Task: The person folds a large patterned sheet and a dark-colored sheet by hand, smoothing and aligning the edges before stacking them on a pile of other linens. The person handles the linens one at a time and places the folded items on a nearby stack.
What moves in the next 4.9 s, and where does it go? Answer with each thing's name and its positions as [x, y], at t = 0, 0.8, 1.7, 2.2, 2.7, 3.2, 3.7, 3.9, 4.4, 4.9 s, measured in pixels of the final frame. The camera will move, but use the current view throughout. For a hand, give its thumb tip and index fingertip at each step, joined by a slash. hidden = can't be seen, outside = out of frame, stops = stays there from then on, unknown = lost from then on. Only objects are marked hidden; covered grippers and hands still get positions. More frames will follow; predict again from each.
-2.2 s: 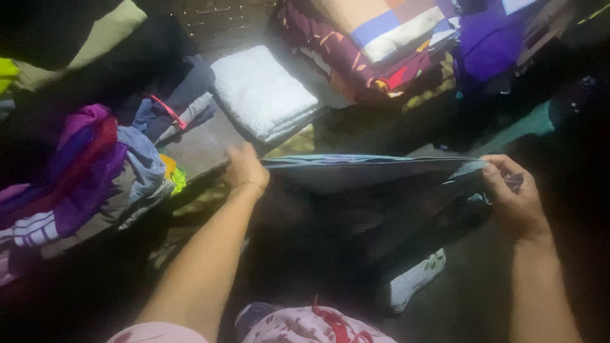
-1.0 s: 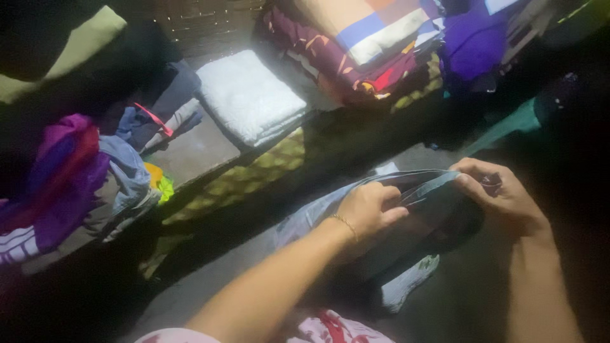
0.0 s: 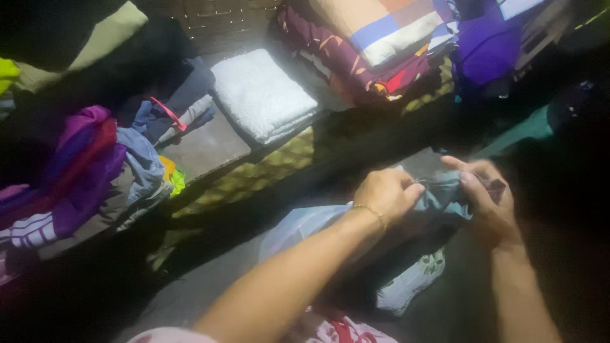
blue-teal plaid sheet: [400, 219] [401, 214] [388, 222] [373, 229] [391, 237] [381, 238] [375, 225] [380, 235] [369, 216] [374, 221]
left hand: [424, 191]/[416, 190] [390, 202]/[389, 196] [267, 206]/[268, 196] [252, 183]/[256, 177] [299, 243]/[307, 239] [266, 197]/[259, 182] [288, 161]/[277, 147] [279, 178]/[279, 173] [275, 154]/[274, 137] [299, 166]/[305, 165]
right hand: [462, 178]/[462, 172] [446, 195]/[442, 187] [519, 199]/[521, 192] [484, 217]/[484, 209] [498, 220]/[501, 217] [498, 224]/[500, 217] [513, 227]/[516, 220] [510, 220]/[514, 213] [477, 208]/[475, 206] [470, 207]/[465, 206]

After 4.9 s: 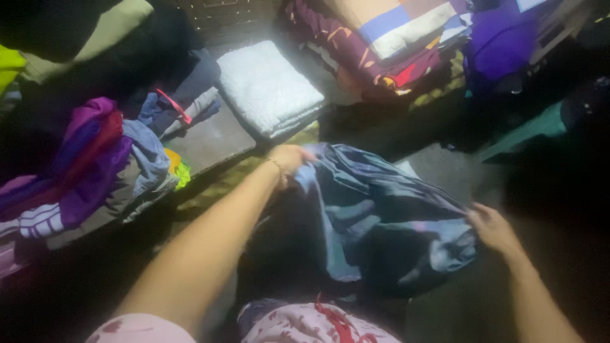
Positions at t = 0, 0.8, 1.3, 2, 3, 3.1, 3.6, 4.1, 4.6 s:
blue-teal plaid sheet: [381, 219] [382, 230] [335, 247] [333, 242] [354, 165] [354, 156] [374, 152] [361, 183] [359, 184]
left hand: [306, 161]/[312, 161] [358, 203]/[348, 214] [380, 217]/[381, 226] [311, 225]/[309, 216] [206, 87]/[188, 73] [190, 59]/[167, 34] [247, 66]/[250, 67] [241, 107]/[238, 104] [342, 210]/[341, 171]
right hand: [481, 208]/[476, 207] [440, 204]/[435, 209] [393, 235]/[387, 222] [345, 266]/[335, 260] [492, 162]/[483, 152] [503, 150]/[497, 142] [512, 139]/[512, 128] [493, 169]/[489, 162] [420, 181]/[410, 174]

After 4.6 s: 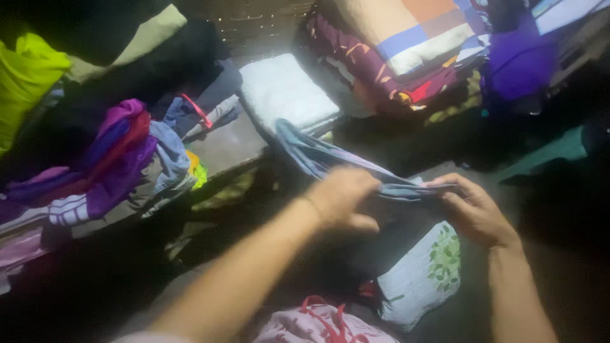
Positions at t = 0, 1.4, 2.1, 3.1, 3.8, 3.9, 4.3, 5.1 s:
blue-teal plaid sheet: [381, 195] [431, 209] [438, 196] [443, 184] [485, 201] [489, 206] [454, 211] [408, 218]
left hand: [363, 219]/[364, 181] [330, 166]/[337, 163] [390, 180]/[403, 153] [352, 216]/[363, 203] [358, 231]/[364, 228] [365, 237]/[367, 234] [400, 250]/[390, 242] [355, 231]/[362, 223]
right hand: [443, 197]/[433, 190] [579, 198]/[573, 192] [468, 173]/[488, 148] [514, 129]/[520, 128] [584, 140]/[602, 138] [583, 143]/[603, 141] [502, 154]/[533, 139] [423, 182]/[446, 189]

